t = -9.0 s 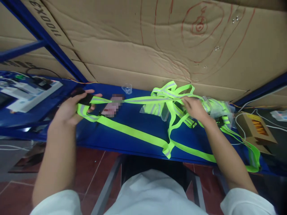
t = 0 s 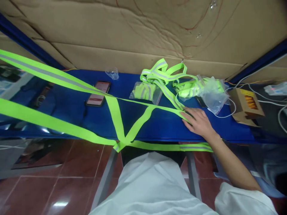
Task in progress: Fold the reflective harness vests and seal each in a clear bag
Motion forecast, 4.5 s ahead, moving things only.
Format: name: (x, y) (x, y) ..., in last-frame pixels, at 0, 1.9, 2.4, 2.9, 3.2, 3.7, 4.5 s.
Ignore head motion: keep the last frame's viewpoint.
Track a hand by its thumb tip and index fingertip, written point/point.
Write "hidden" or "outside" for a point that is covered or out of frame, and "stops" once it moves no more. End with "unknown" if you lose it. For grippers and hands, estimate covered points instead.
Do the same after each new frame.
neon green reflective harness vest: (130, 135) hidden (144, 135) (138, 148) (155, 144) (150, 116) (156, 126)

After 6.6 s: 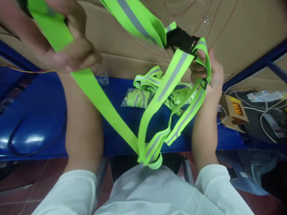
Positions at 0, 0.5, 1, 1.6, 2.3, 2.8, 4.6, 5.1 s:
neon green reflective harness vest: (152, 113) (151, 124) (165, 112) (170, 122) (166, 125) (168, 129) (173, 111) (170, 115)
right hand: (201, 51)/(192, 40) (230, 132)/(214, 119) (203, 110)/(205, 105) (166, 113)/(166, 98) (163, 118)/(165, 118) (162, 112)/(166, 99) outside/(278, 117) unknown

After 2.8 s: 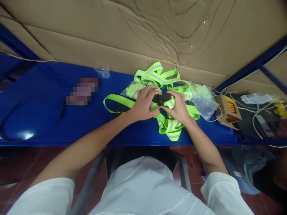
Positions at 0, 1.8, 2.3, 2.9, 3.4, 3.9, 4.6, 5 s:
neon green reflective harness vest: (166, 122) (171, 108) (168, 111) (164, 116) (164, 114) (173, 114) (169, 110) (173, 108)
right hand: (161, 106)/(166, 93) (282, 112)/(268, 114) unknown

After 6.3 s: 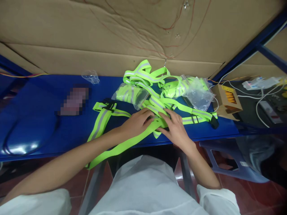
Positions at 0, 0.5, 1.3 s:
neon green reflective harness vest: (157, 121) (157, 119) (148, 101)
left hand: (155, 121)/(154, 120) (155, 116)/(151, 114) (143, 76)/(141, 79)
right hand: (159, 128)/(159, 113) (163, 123)/(162, 111) (149, 98)/(146, 87)

